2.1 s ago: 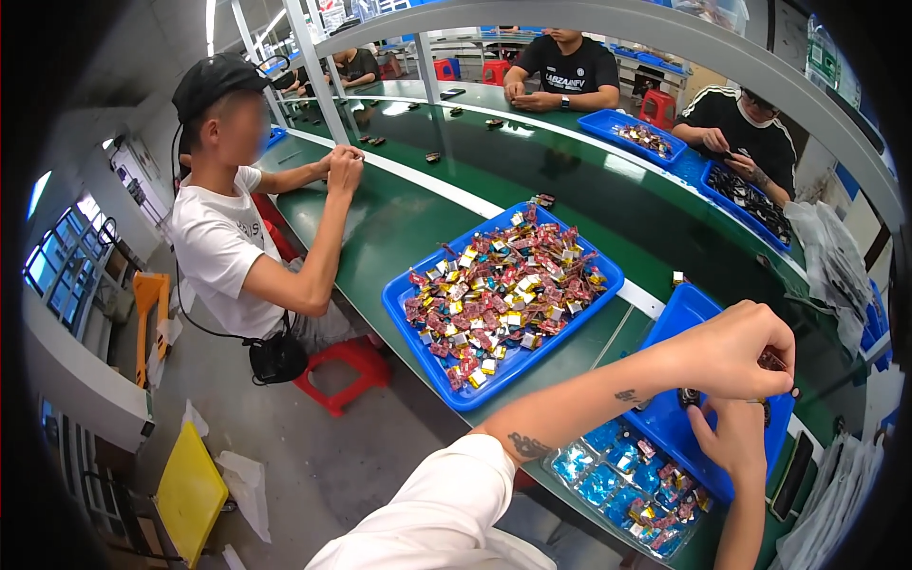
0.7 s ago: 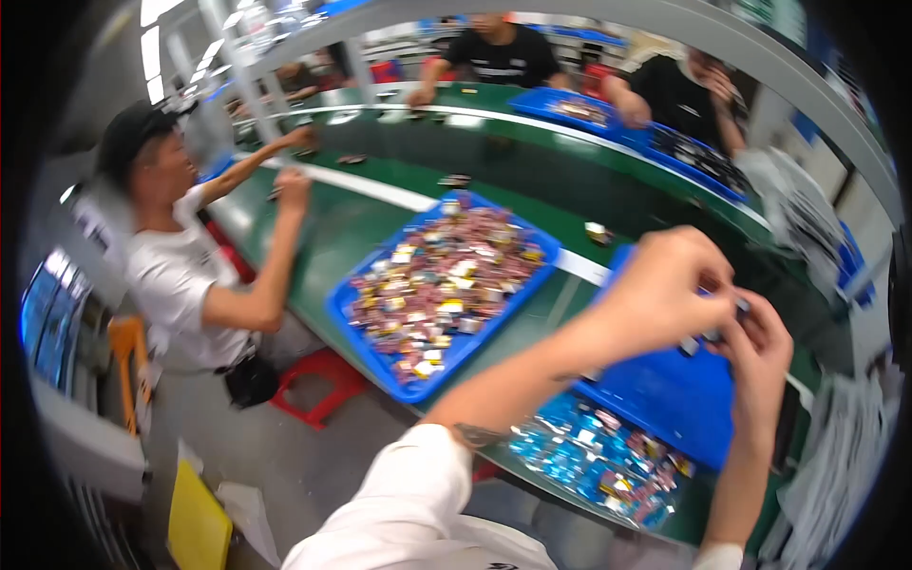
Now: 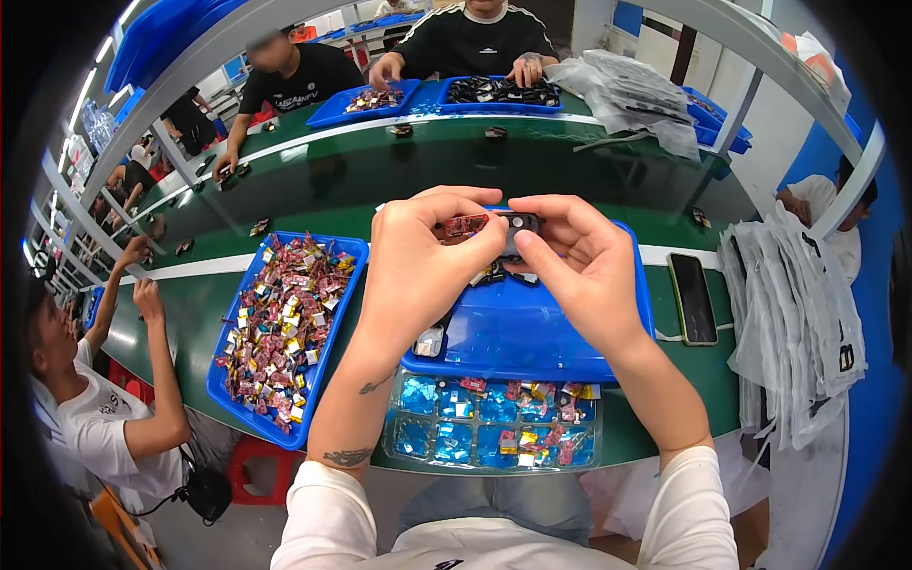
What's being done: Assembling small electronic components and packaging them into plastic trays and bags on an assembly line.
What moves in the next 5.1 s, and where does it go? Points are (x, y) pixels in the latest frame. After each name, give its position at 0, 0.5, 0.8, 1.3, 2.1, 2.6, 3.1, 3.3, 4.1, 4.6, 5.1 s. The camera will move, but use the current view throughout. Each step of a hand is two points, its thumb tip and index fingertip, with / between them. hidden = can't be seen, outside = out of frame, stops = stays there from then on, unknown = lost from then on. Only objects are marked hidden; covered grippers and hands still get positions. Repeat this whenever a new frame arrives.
black watch casing: (519, 232) (541, 223) (557, 218) (555, 215) (558, 173) hidden hidden hidden hidden hidden hidden
red circuit board with battery: (462, 228) (514, 212) (534, 219) (541, 215) (553, 174) hidden hidden hidden hidden hidden hidden
left hand: (498, 224)/(496, 219) (514, 220)/(511, 215) (524, 237)/(522, 238) (530, 222)/(523, 218) (430, 151)/(424, 137) (439, 151)/(438, 140) (451, 162)/(449, 165) (463, 167)/(460, 170) (503, 207)/(497, 210) (587, 293)/(562, 280) (664, 385)/(677, 322)
right hand: (522, 238)/(513, 205) (552, 214)/(549, 196) (557, 208)/(564, 196) (553, 220)/(568, 208) (560, 163)/(556, 153) (554, 201)/(553, 198) (482, 436)/(464, 414) (488, 429)/(470, 414) (540, 413)/(525, 393) (337, 332)/(287, 255) (343, 332)/(293, 273)

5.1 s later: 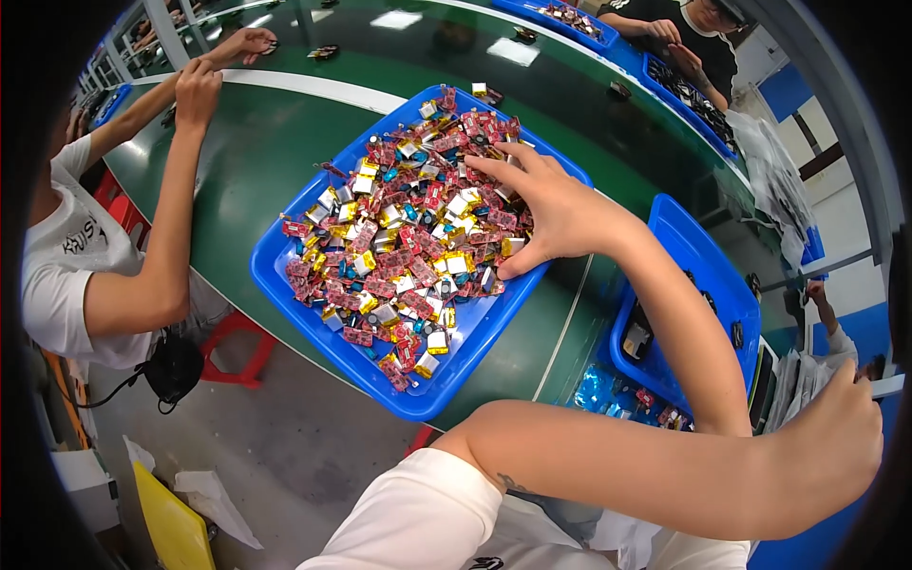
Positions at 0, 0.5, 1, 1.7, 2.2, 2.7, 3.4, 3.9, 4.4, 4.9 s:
red circuit board with battery: hidden hidden (469, 128) (515, 128) (531, 131) (539, 148) (670, 157) hidden hidden hidden
left hand: (822, 475)/(837, 447) (820, 508)/(844, 466) (820, 489)/(835, 461) (810, 470)/(823, 459) (813, 466)/(819, 455) (814, 468)/(819, 459) (811, 485)/(812, 469) (805, 489)/(812, 480) (792, 506)/(795, 496) (777, 517)/(783, 508)
right hand: (509, 268)/(475, 157) (495, 173)/(475, 170) (492, 160)/(482, 151) (532, 110)/(523, 106) (537, 115)/(531, 105) (516, 161)/(517, 151) (689, 165)/(678, 140) unknown

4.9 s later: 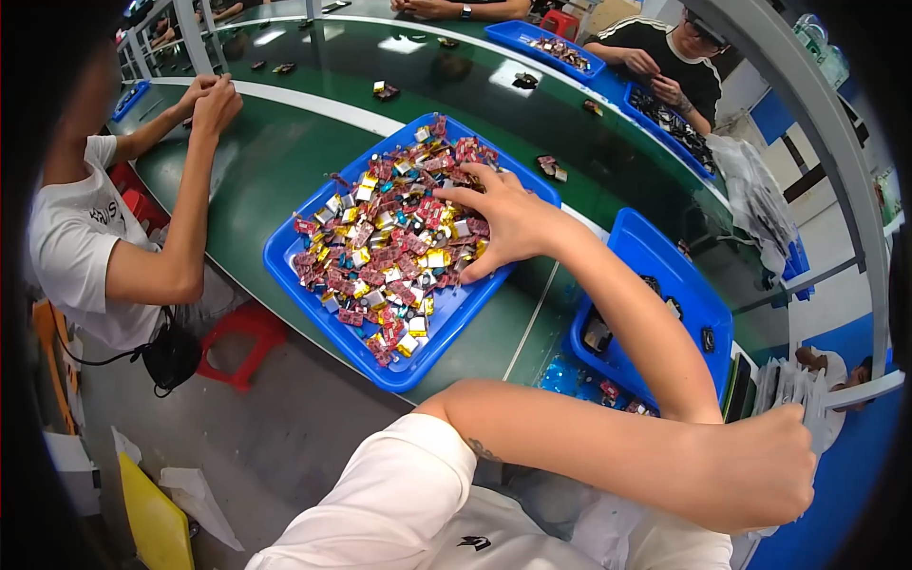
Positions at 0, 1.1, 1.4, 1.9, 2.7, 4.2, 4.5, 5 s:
large handful of red circuit boards: (467, 221) (544, 162) (617, 334) (573, 405) (587, 413) (583, 402) stops
small handful of red circuit boards: hidden hidden hidden hidden hidden (371, 211) (365, 151) (626, 338)
left hand: (753, 499)/(758, 488) (730, 528)/(734, 514) (646, 518)/(668, 507) (578, 450)/(590, 375) (580, 455)/(625, 370) (386, 217)/(387, 193) (379, 162)/(379, 143) (647, 360)/(662, 342)
right hand: (472, 274)/(442, 196) (538, 189)/(536, 135) (626, 370)/(617, 325) (569, 442)/(581, 395) (587, 460)/(612, 421) (652, 443)/(657, 438) (635, 454)/(641, 451) (567, 489)/(580, 480)

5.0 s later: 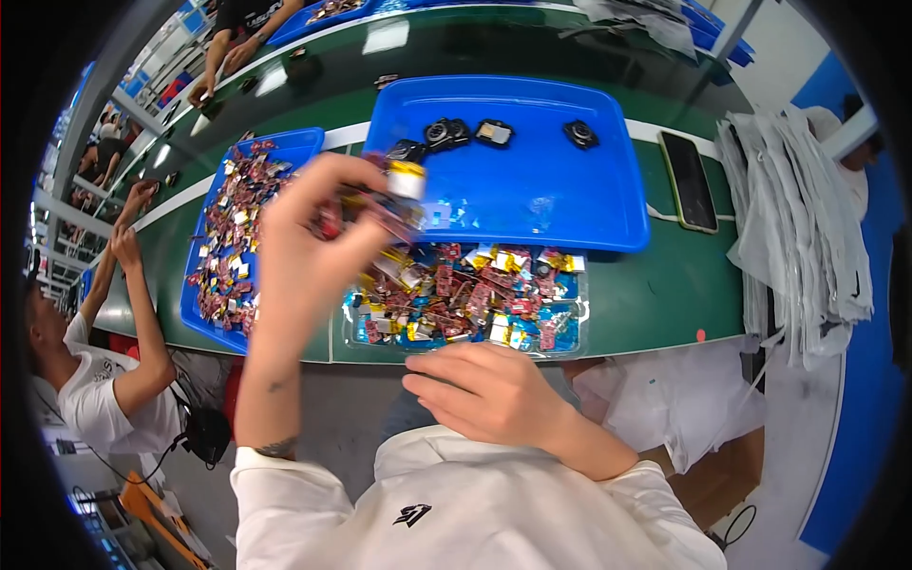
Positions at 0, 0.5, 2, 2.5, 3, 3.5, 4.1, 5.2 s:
small handful of red circuit boards: (373, 207) (542, 303) (539, 293) stops
clear plastic blister tray: hidden hidden (830, 210) (830, 210) (837, 224) (828, 216) (702, 226) (639, 271)
white foam liner sheet: (829, 214) (829, 214) (829, 214) (837, 208) (842, 224) (831, 209) (705, 208) (614, 240)
batch of black watch casings: hidden hidden (855, 237) (851, 226) (848, 217) (829, 197) (606, 201) (471, 168)
left hand: (373, 215)/(374, 187) (560, 328)/(572, 281) (534, 334)/(538, 273) (846, 241)/(832, 235) (852, 242)/(839, 237) (829, 218)/(832, 202) (561, 267)/(584, 243) (453, 259)/(505, 293)
right hand: (433, 396)/(420, 380) (490, 386)/(489, 358) (810, 336)/(822, 330) (857, 260)/(856, 261) (856, 307)/(858, 302) (869, 288)/(861, 287) (837, 285)/(889, 229) (842, 167)/(836, 174)

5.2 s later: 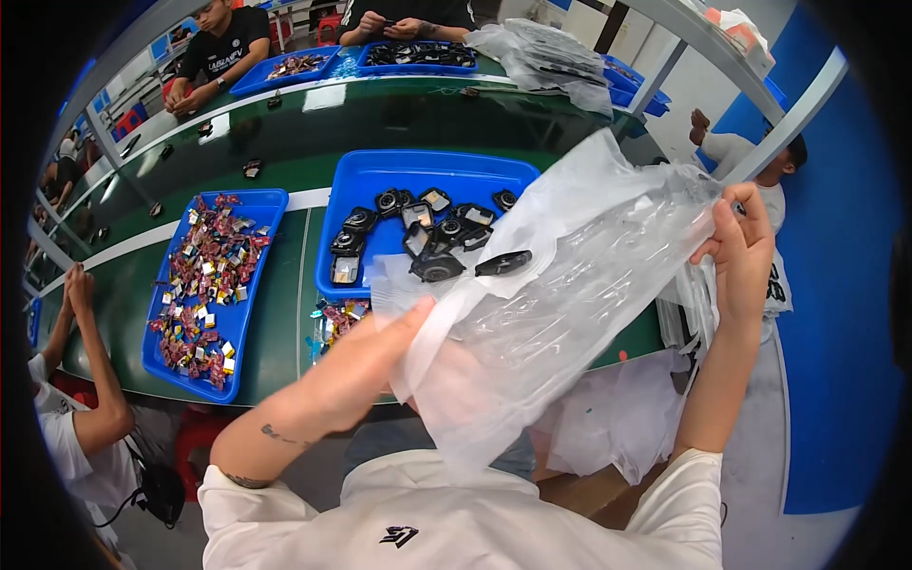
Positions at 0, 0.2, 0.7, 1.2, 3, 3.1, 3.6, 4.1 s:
clear plastic blister tray: (563, 306) (564, 274) (626, 231) (645, 240) (693, 503) (672, 484) hidden hidden
white foam liner sheet: (542, 285) (527, 264) (585, 285) (582, 334) (634, 491) (610, 483) (617, 410) (596, 421)
left hand: (425, 301)/(461, 328) (386, 222)/(409, 286) (378, 74)/(377, 132) (425, 186)/(412, 184) (600, 508)/(612, 496) (590, 502)/(597, 495) (557, 442)/(574, 420) (479, 449)/(485, 438)
right hand: (721, 198)/(719, 204) (734, 177)/(729, 183) (775, 197)/(768, 198) (805, 227)/(803, 224) (663, 526)/(656, 509) (639, 525)/(630, 508) (609, 417)/(624, 399) (565, 425)/(576, 422)

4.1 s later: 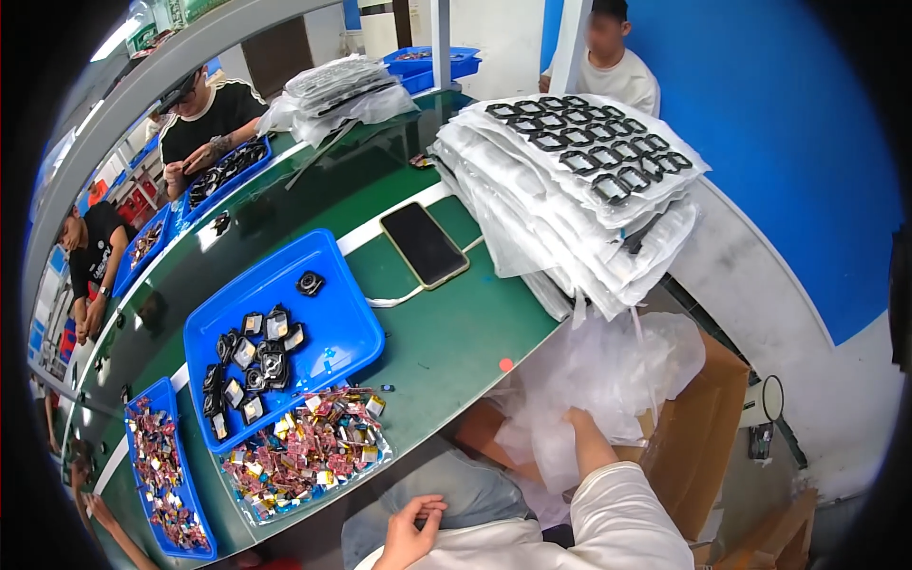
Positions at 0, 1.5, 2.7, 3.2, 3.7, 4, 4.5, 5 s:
white foam liner sheet: (577, 392) (567, 422) stops
foam-lined tray full of watch casings: (587, 145) (589, 136) (605, 126) (569, 138) (518, 134) (376, 237) (281, 471) (258, 472)
left hand: (435, 509)/(436, 496) (550, 135)/(540, 146) (556, 142)/(550, 114) (496, 169)/(492, 129) (411, 181)/(408, 126) (240, 345)/(245, 260) (220, 537)/(221, 491) (170, 524)/(169, 464)
right hand: (549, 413)/(561, 402) (676, 152)/(676, 159) (684, 110)/(674, 107) (666, 117)/(666, 108) (650, 103)/(648, 80) (600, 179)/(576, 120) (426, 437)/(402, 409) (449, 402)/(406, 387)

